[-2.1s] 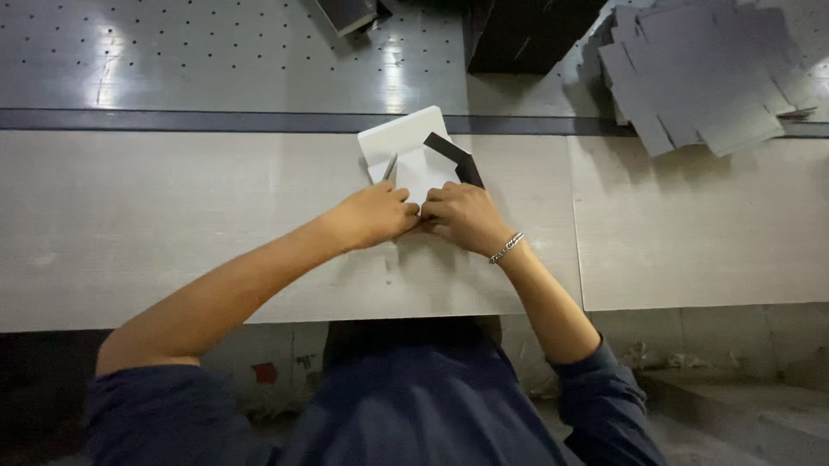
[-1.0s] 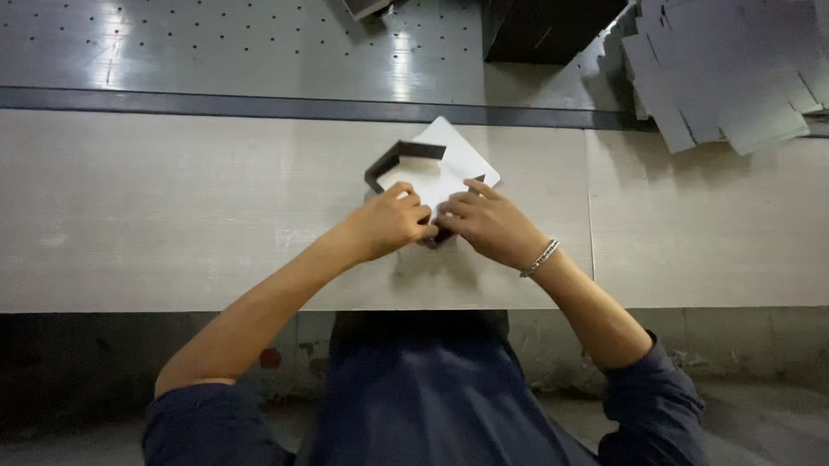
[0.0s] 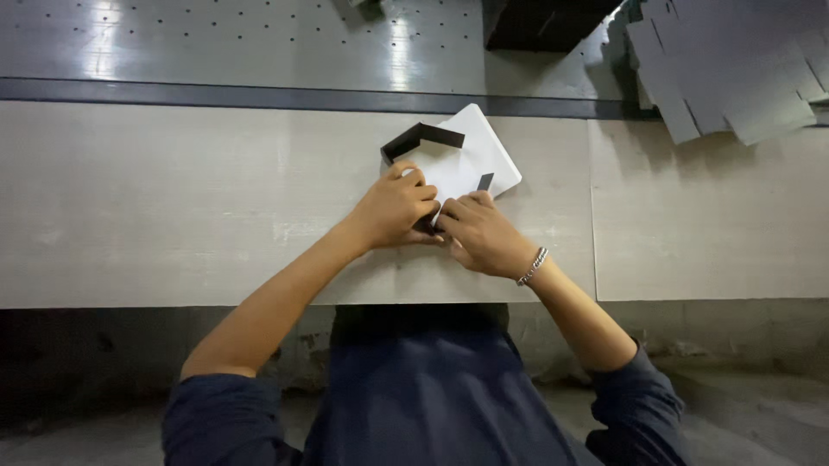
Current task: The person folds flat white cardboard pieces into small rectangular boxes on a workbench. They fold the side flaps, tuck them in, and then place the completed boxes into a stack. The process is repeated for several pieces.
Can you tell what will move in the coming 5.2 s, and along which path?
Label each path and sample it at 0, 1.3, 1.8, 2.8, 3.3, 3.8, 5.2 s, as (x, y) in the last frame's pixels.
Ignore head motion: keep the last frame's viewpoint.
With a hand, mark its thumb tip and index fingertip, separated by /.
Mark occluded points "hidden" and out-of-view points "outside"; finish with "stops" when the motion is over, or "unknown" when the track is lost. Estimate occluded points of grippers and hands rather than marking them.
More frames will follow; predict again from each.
small black folded box with white interior: (443, 176) (446, 169) (443, 167) (445, 166) (446, 166) (446, 164) (446, 150)
left hand: (440, 241)/(426, 210) (425, 175)/(424, 174) (424, 171)/(418, 173) (427, 175)/(419, 174) (416, 181)/(424, 175) (373, 200)/(422, 179) (427, 177)/(417, 157)
right hand: (453, 241)/(448, 232) (462, 177)/(454, 171) (455, 178)/(460, 178) (455, 177)/(462, 176) (457, 235)/(451, 175) (487, 220)/(452, 175) (451, 179)/(468, 155)

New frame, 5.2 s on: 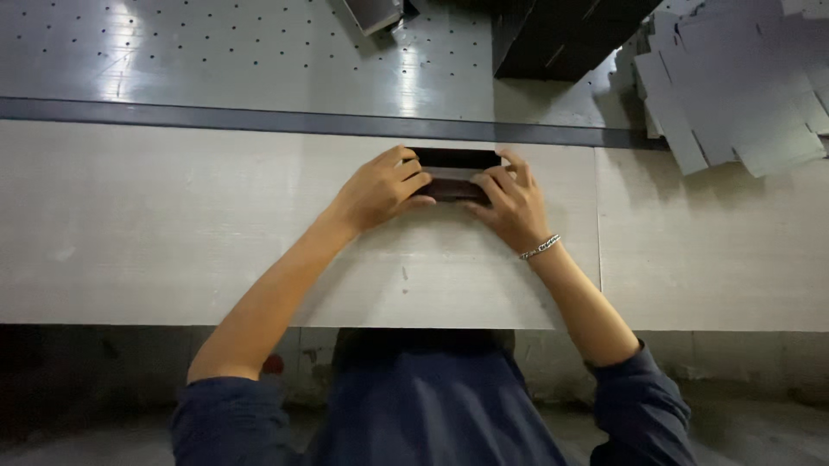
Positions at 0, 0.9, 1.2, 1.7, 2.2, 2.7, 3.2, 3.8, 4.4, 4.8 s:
small black folded box with white interior: (452, 175) (451, 191) (451, 196) (454, 195) (442, 191) (439, 188) (445, 193) (412, 178) (409, 166) (408, 170)
dark rectangular insert card: (372, 6) (372, 6) (372, 6) (372, 6) (372, 6) (372, 6) (372, 6) (372, 6) outside outside
left hand: (433, 201)/(423, 181) (409, 232)/(417, 210) (420, 264)/(419, 222) (434, 253)/(432, 223) (433, 255)/(453, 217) (439, 227)/(443, 216) (453, 238)/(445, 218) (399, 199)/(399, 161) stops
right hand: (456, 203)/(473, 180) (429, 222)/(444, 213) (448, 228)/(453, 217) (454, 233)/(457, 208) (461, 228)/(462, 207) (473, 233)/(465, 225) (482, 259)/(469, 239) (432, 128)/(437, 109) (371, 6)/(397, 14) (375, 11)/(394, 2)

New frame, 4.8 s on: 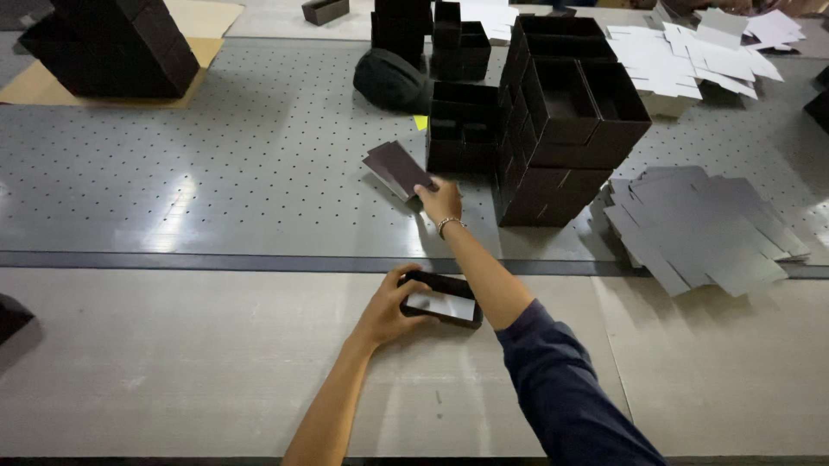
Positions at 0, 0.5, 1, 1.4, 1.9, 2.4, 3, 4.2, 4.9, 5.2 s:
small black folded box with white interior: (440, 299) (456, 294) (453, 285) (460, 291) (461, 294) (459, 295) (465, 298) (465, 131) (469, 123) (470, 121)
dark rectangular insert card: (403, 170) (447, 212) (482, 283) (469, 289) (468, 291) (469, 293) (480, 292) hidden hidden hidden
left hand: (431, 321)/(429, 291) (432, 319)/(426, 268) (440, 319)/(424, 266) (444, 323)/(432, 271) (452, 324)/(439, 278) (465, 324)/(454, 314) (474, 295)/(484, 303) (448, 136)/(465, 132) (447, 132)/(470, 122) (450, 132)/(473, 116)
right hand: (410, 189)/(422, 183) (483, 213)/(477, 225) (512, 274)/(526, 281) (495, 279)/(508, 289) (490, 281)/(505, 288) (480, 286)/(500, 286) (496, 271)/(500, 268) (529, 255)/(517, 258) (520, 251)/(506, 259) (519, 251)/(505, 260)

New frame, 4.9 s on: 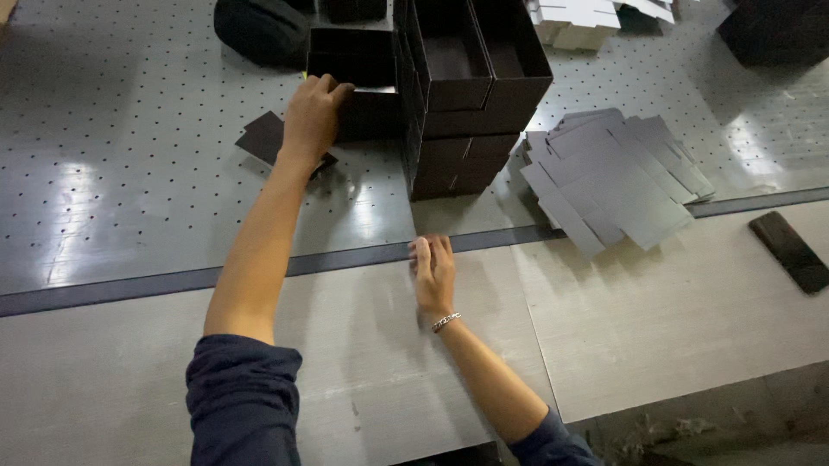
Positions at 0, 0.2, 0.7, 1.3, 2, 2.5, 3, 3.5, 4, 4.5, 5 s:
white die-cut cardboard blank with black back: (609, 186) (609, 186) (609, 186) (616, 176) (475, 284) (393, 294) (394, 292) (394, 299) (392, 301) (391, 306) (390, 297)
left hand: (324, 100)/(350, 84) (328, 100)/(352, 76) (407, 278)/(406, 236) (397, 336)/(399, 305) (430, 437)/(448, 396) (389, 380)/(396, 356) (361, 349)/(367, 329) (367, 320)/(378, 294) (412, 354)/(377, 280) (364, 388)/(371, 378) (375, 344)/(385, 325)
right hand: (423, 241)/(410, 250) (422, 242)/(409, 251) (459, 227)/(454, 231) (613, 193)/(609, 199) (609, 327)/(592, 346) (436, 400)/(435, 331) (460, 355)/(423, 323) (415, 306)/(410, 277) (380, 338)/(381, 284) (441, 394)/(421, 368) (410, 336)/(401, 309)

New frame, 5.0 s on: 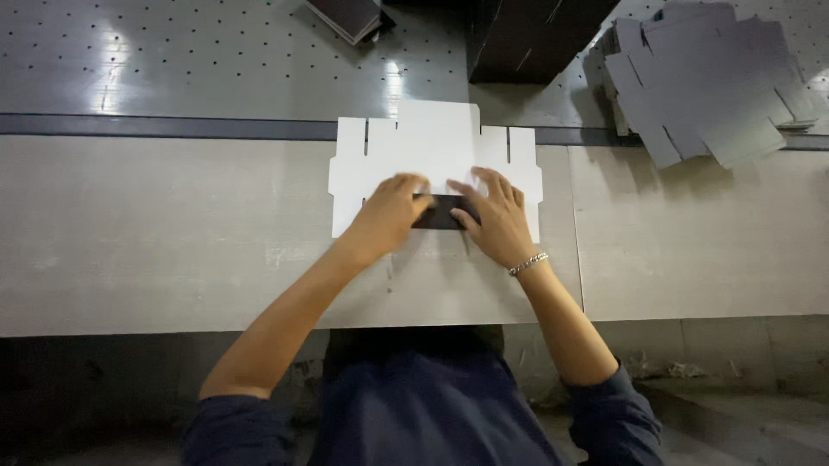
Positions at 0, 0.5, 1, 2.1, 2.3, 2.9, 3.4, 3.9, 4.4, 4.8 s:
white die-cut cardboard blank with black back: (435, 180) (440, 181) (438, 181) (438, 196) (428, 209) (467, 180) (419, 201) (419, 192) (417, 197) (419, 202)
left hand: (418, 217)/(431, 201) (460, 291)/(452, 207) (432, 250)/(426, 201) (469, 217)/(456, 168) (421, 232)/(462, 216) (460, 320)/(464, 215) (402, 265)/(430, 247) (378, 237)/(396, 227) (395, 210)/(366, 166) (436, 263)/(425, 187)
right hand: (455, 213)/(451, 185) (451, 219)/(442, 185) (474, 223)/(468, 191) (464, 189)/(460, 168) (511, 151)/(504, 144) (526, 203)/(524, 192) (477, 272)/(471, 240) (481, 244)/(449, 211) (434, 197)/(458, 148) (420, 212)/(416, 173)

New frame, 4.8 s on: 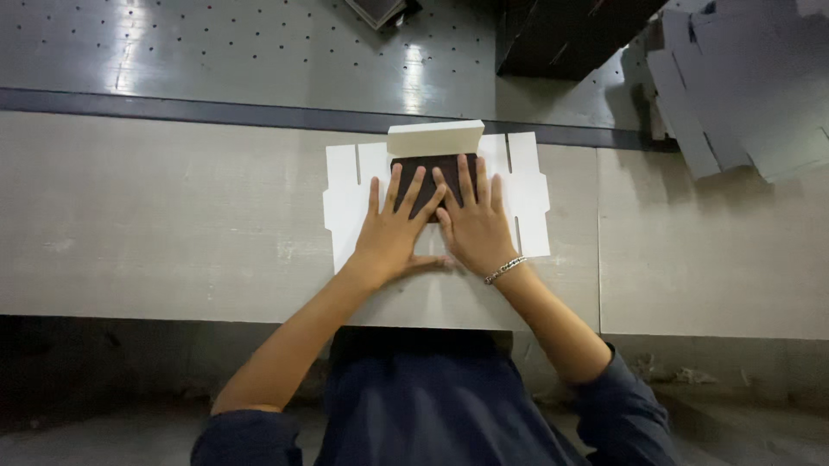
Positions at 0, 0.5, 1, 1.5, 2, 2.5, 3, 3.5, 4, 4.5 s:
white die-cut cardboard blank with black back: (437, 202) (432, 193) (439, 198) (438, 191) (437, 190) (439, 197) (448, 223) (446, 194) (441, 225) (445, 214)
left hand: (451, 266)/(444, 187) (410, 233)/(405, 234) (388, 247)/(401, 243) (440, 295)/(443, 221) (423, 241)/(427, 211) (439, 194)/(445, 182) (457, 253)/(464, 253) (393, 308)/(412, 231) (406, 346)/(421, 277) (398, 241)/(381, 182)
right hand: (438, 211)/(435, 171) (484, 250)/(478, 238) (479, 258)/(474, 243) (440, 237)/(438, 200) (457, 250)/(464, 209) (468, 195)/(458, 178) (498, 182)/(515, 128) (474, 275)/(473, 227) (487, 328)/(458, 282) (479, 242)/(509, 201)

